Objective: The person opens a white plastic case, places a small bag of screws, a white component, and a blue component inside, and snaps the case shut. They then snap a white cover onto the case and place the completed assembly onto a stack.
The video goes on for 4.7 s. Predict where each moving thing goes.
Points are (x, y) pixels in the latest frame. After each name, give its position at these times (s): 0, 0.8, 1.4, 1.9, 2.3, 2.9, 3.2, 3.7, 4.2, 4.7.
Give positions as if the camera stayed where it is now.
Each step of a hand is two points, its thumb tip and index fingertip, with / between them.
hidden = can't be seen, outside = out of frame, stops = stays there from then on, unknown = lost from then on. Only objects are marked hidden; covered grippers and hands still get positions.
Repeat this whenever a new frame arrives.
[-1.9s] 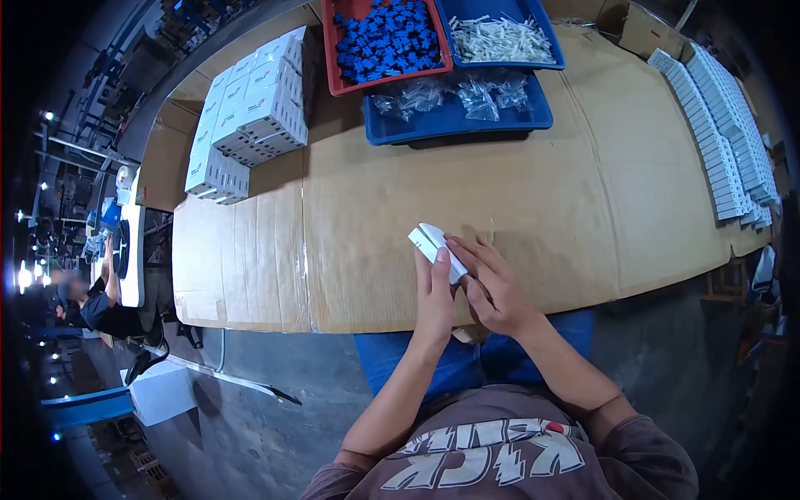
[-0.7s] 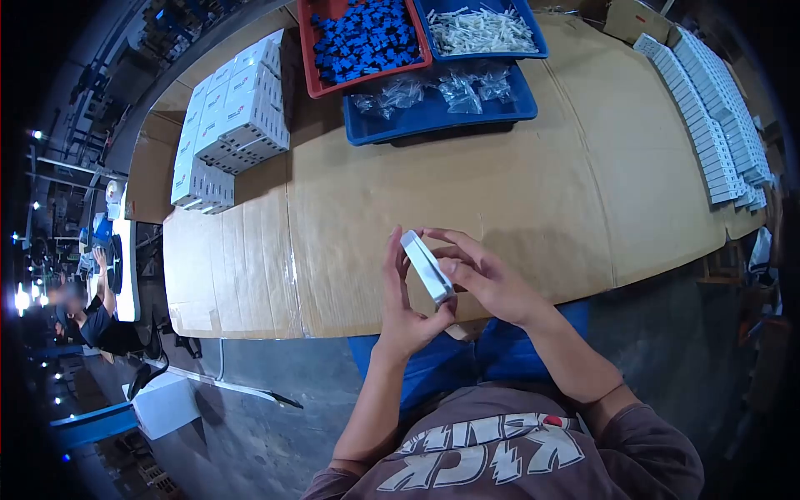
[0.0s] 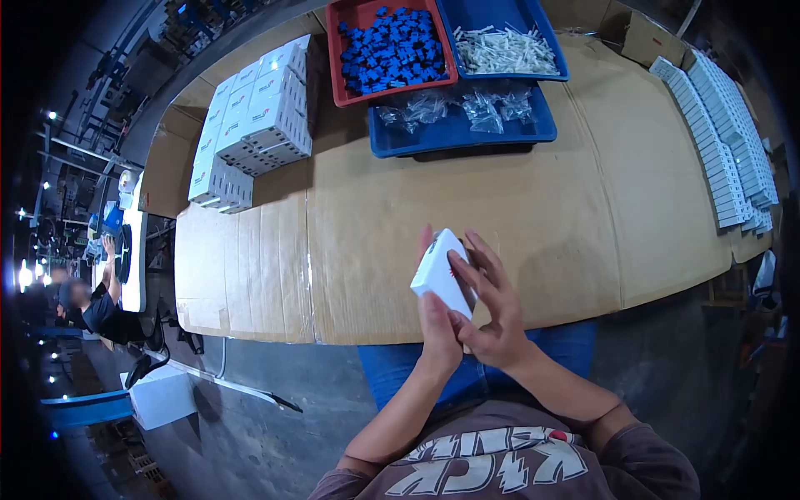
white plastic case with cover: (444, 274) (463, 267) (456, 276) (467, 304) (490, 313) (472, 290) (466, 297) (457, 290) (465, 276) (477, 297)
left hand: (421, 293)/(426, 232) (462, 306)/(435, 228) (445, 314)/(425, 237) (473, 336)/(448, 251) (500, 350)/(489, 259) (498, 316)/(462, 252) (475, 317)/(455, 263) (466, 314)/(439, 256) (427, 266)/(465, 250) (440, 274)/(486, 264)
right hand: (451, 318)/(453, 256) (483, 302)/(473, 255) (475, 312)/(462, 266) (487, 264)/(454, 277) (502, 275)/(476, 272) (479, 283)/(466, 255) (476, 296)/(459, 271) (473, 283)/(452, 269) (472, 322)/(471, 260) (470, 340)/(475, 265)

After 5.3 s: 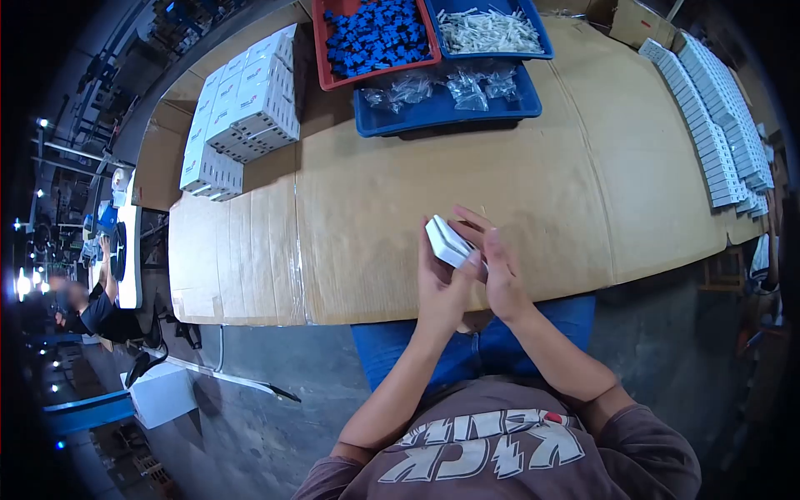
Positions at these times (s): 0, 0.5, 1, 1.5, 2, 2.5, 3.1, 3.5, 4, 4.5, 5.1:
white plastic case with cover: (454, 245) (432, 234) (442, 238) (449, 233) (443, 233) (438, 231) (422, 241) (447, 253) (439, 266) (437, 270) (446, 239)
left hand: (472, 252)/(426, 217) (420, 229)/(435, 219) (431, 232)/(449, 227) (467, 266)/(425, 198) (432, 229)/(423, 200) (426, 240)/(425, 200) (398, 247)/(405, 206) (467, 282)/(431, 213) (451, 287)/(430, 232) (443, 284)/(427, 232) (417, 225)/(445, 209)
right hand: (495, 229)/(456, 220) (460, 259)/(451, 226) (470, 253)/(463, 231) (469, 232)/(447, 223) (448, 260)/(452, 215) (446, 266)/(450, 220) (449, 263)/(438, 226) (462, 243)/(440, 235) (446, 266)/(433, 246) (451, 258)/(432, 244) (450, 287)/(458, 210)

